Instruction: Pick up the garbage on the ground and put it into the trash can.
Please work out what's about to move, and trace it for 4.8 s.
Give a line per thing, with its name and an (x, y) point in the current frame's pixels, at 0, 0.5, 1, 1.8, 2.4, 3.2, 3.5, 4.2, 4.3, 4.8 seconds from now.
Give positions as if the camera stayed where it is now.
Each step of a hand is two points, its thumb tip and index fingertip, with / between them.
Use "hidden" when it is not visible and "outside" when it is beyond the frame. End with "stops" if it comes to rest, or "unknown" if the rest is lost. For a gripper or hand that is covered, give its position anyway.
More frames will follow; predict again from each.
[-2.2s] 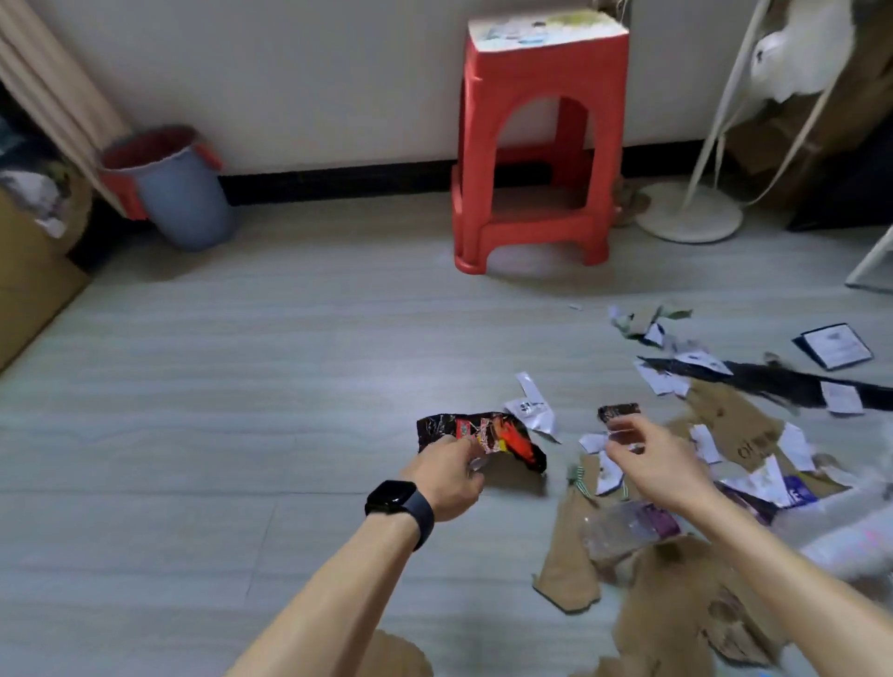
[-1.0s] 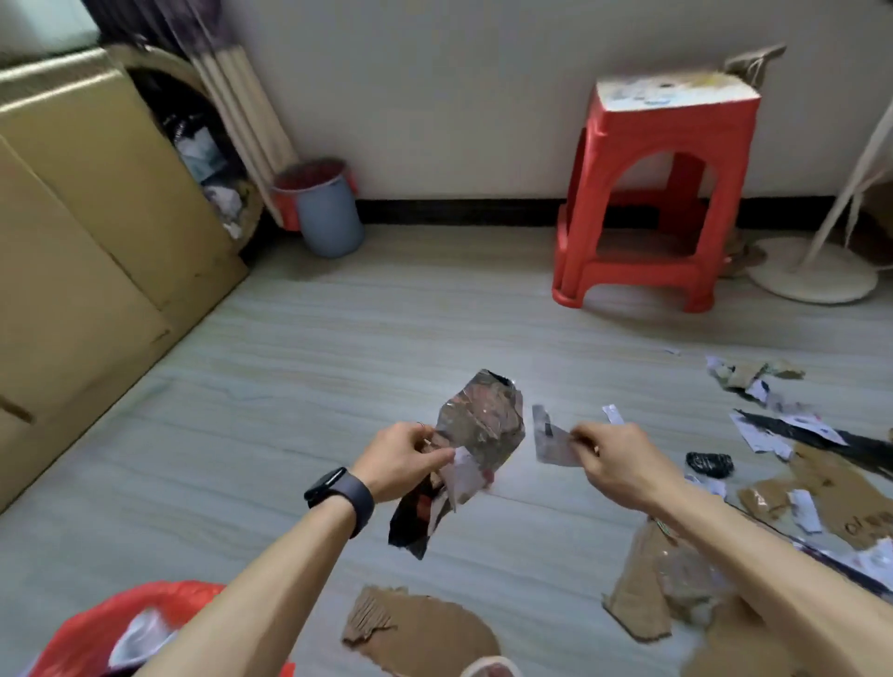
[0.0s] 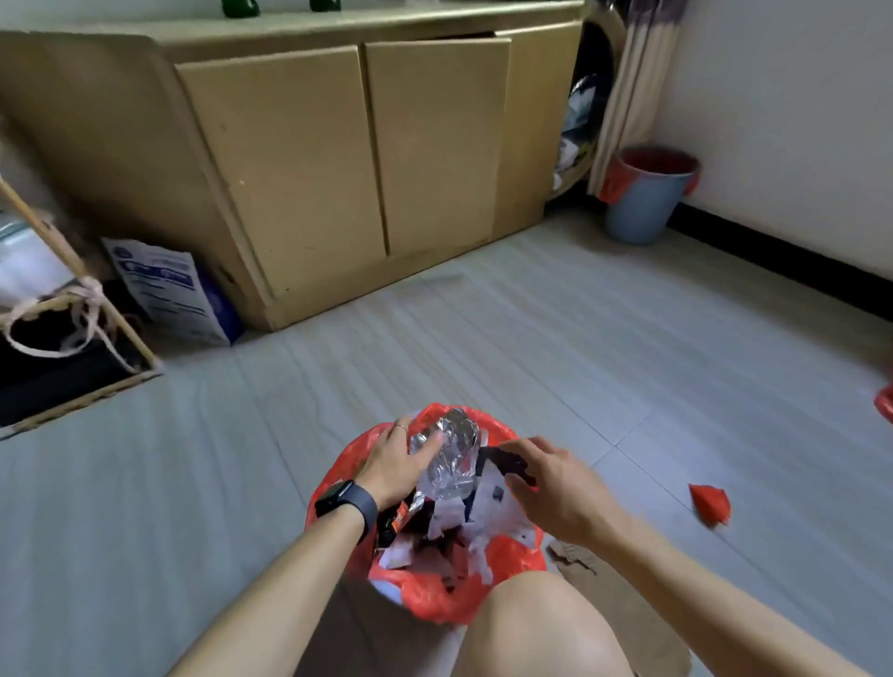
crumpled red scrap: (710, 504) (710, 504) (710, 504) (710, 504) (710, 504) (710, 504) (710, 504) (757, 549) (769, 564) (778, 578)
white paper strip: outside outside outside outside outside outside outside (861, 599) outside outside
left hand: (441, 434)/(418, 413) (512, 528)/(502, 467) (486, 527)/(471, 472) (502, 496)/(480, 457) (785, 442)/(786, 394) (856, 561)/(854, 533) (755, 531)/(768, 507) (777, 549)/(774, 542) (794, 562)/(788, 560) (796, 577)/(795, 577)
right hand: (510, 473)/(499, 444) (524, 496)/(520, 476) (528, 508)/(528, 441) (516, 499)/(545, 449) outside outside outside (887, 614)/(886, 613) outside outside

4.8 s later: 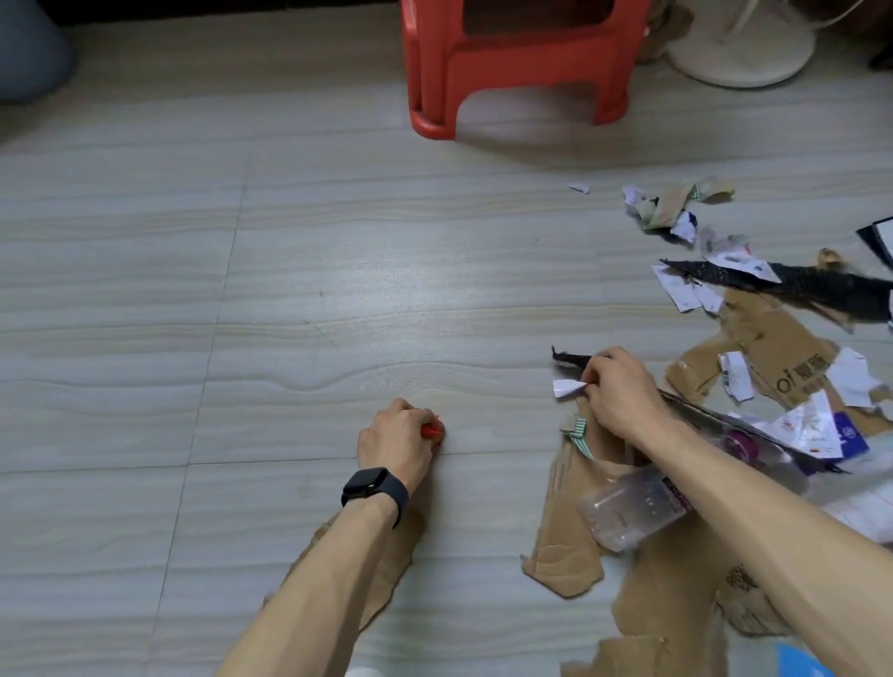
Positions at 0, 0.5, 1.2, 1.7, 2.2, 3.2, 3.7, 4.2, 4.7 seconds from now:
crumpled red scrap: (431, 430) (277, 457) outside outside stops
white paper strip: (568, 388) (459, 350) hidden outside hidden hidden hidden hidden hidden
small black plastic scrap: (572, 360) (475, 297) hidden outside hidden hidden hidden hidden hidden
left hand: (436, 425)/(439, 419) (279, 480)/(270, 470) outside outside outside unknown
right hand: (589, 387)/(584, 383) (494, 366)/(490, 355) unknown

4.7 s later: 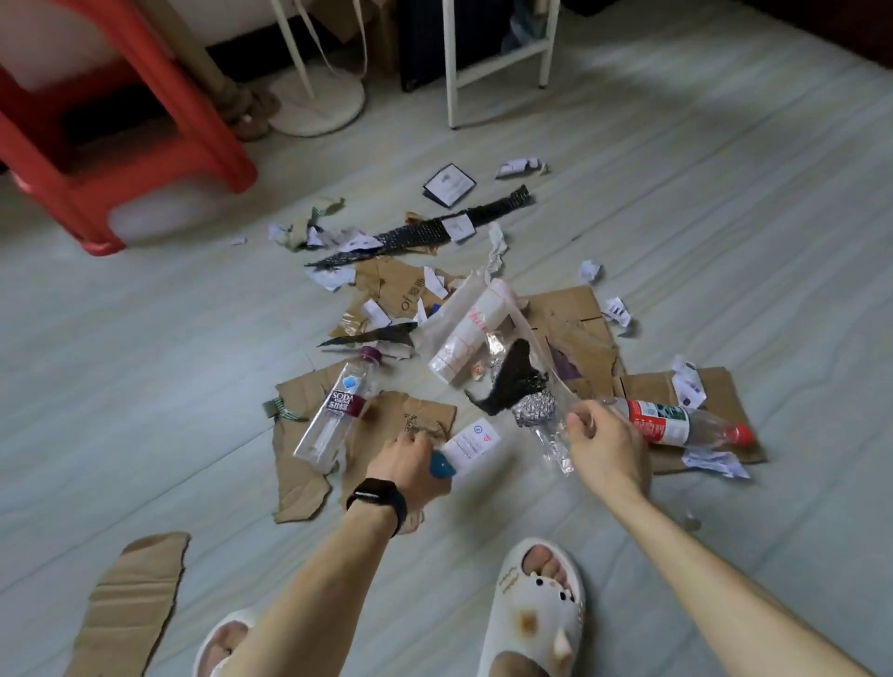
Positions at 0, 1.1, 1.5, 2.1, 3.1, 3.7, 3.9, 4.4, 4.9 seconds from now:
blue and white paper tag: (462, 449) outside outside hidden hidden hidden hidden hidden hidden
clear plastic bag: (534, 394) outside outside outside outside outside outside outside outside
left hand: (449, 477)/(428, 446) outside outside outside outside outside outside outside outside

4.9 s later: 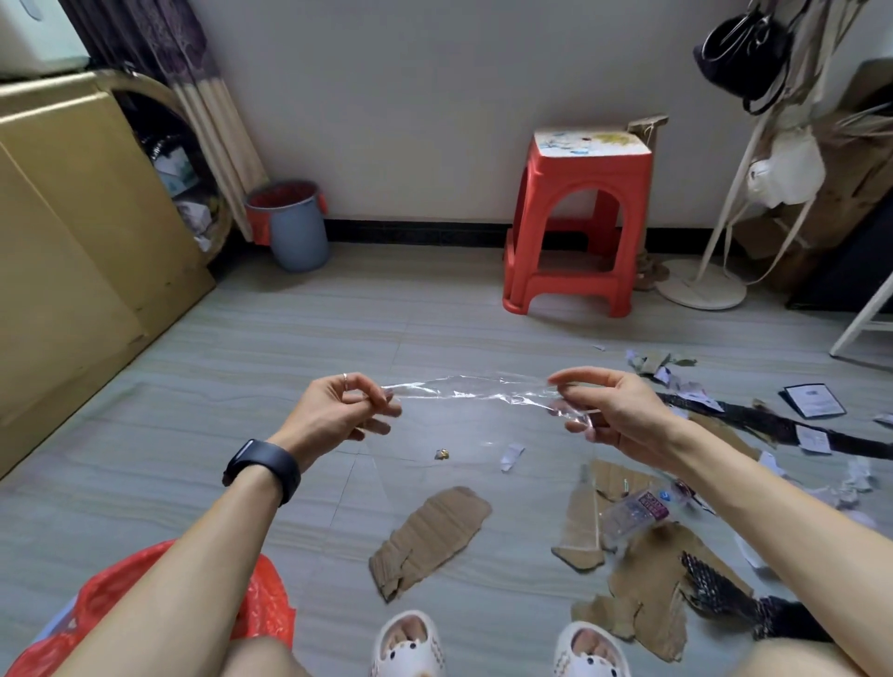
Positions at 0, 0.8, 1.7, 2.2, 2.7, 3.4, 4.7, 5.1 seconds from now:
clear plastic bag: (481, 447) (481, 441) (484, 468) (495, 483) (471, 447) (469, 424) (478, 401) (474, 394)
left hand: (389, 392)/(379, 402) (403, 403)/(394, 388) (396, 398)/(398, 387) (384, 417)/(392, 408) (379, 408)/(383, 385) (383, 416)/(385, 388) (384, 403)/(390, 387) (382, 413)/(385, 387)
right hand: (560, 396)/(547, 385) (557, 387)/(567, 360) (559, 403)/(553, 374) (571, 400)/(552, 392) (565, 404)/(554, 387) (564, 404)/(553, 380) stops

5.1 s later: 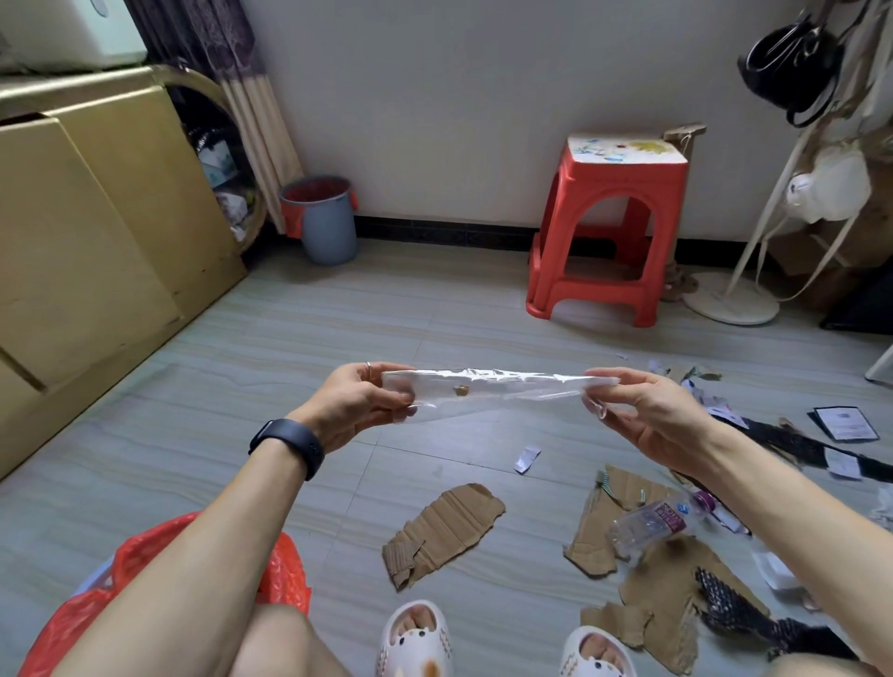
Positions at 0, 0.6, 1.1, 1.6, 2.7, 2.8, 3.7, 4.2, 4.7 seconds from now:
trash basket with red liner: (167, 593) (167, 593) (167, 593) (191, 638) (324, 490) (340, 479) (324, 487) stops
clear plastic bag: (500, 391) (461, 392) (280, 480) (231, 570) (332, 407) stops
small white paper scrap: (527, 459) (527, 459) (527, 459) (527, 459) (527, 459) (527, 459) (526, 456) (525, 454) (547, 475)
left hand: (410, 402)/(415, 378) (387, 380)/(392, 390) (203, 531)/(189, 525) (110, 670)/(69, 621) (256, 555)/(195, 520) (282, 540)/(222, 508) (571, 439)/(574, 407) (526, 471)/(537, 453) (549, 469)/(546, 477)
right hand: (591, 397)/(583, 378) (553, 384)/(553, 382) (306, 462)/(297, 461) (196, 520)/(196, 526) (355, 480)/(382, 434) (372, 480)/(397, 439) (725, 486)/(723, 475) (624, 491)/(634, 482) (614, 475)/(611, 474)

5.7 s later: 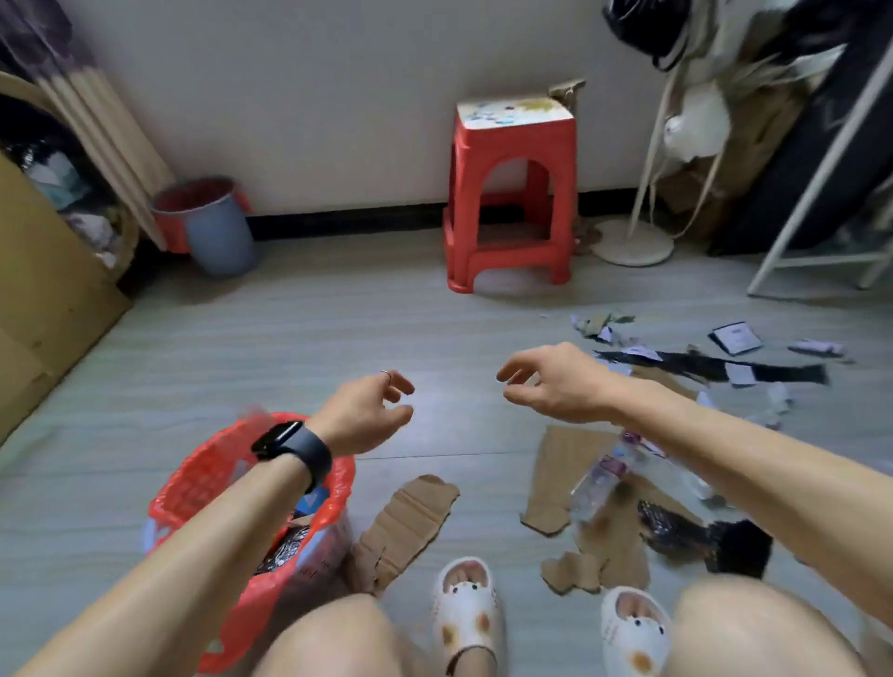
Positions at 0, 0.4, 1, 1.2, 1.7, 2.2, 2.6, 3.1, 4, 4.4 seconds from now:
torn black bubble wrap piece: (673, 532) (673, 532) (726, 525) (699, 527) (666, 493) (411, 404) (286, 532) hidden hidden hidden
crumpled black plastic wad: (738, 547) (738, 547) (761, 560) (763, 558) (718, 553) (547, 372) (312, 477) (312, 477) hidden hidden
pointed black bubble wrap strip: (667, 426) (667, 426) (667, 426) (667, 426) (667, 426) (667, 426) (667, 426) (673, 428) (682, 432) (688, 417)
white plastic roll with pink print: (771, 463) (771, 463) (771, 463) (771, 463) (771, 463) (771, 463) (771, 463) (771, 463) (760, 470) (749, 432)
left hand: (410, 407)/(414, 389) (704, 500)/(708, 484) (687, 539)/(714, 531) (699, 538)/(690, 531) (667, 479)/(658, 474) (405, 397)/(409, 386) (250, 488)/(241, 470) (521, 396)/(519, 378) (662, 434)/(673, 416) (666, 404)/(665, 405)
right hand: (508, 389)/(499, 381) (850, 514)/(841, 503) (760, 575)/(763, 535) (769, 565)/(764, 560) (725, 563)/(715, 554) (528, 378)/(521, 350) (300, 461)/(307, 418) (602, 395)/(600, 373) (766, 490)/(748, 480) (763, 466)/(761, 456)

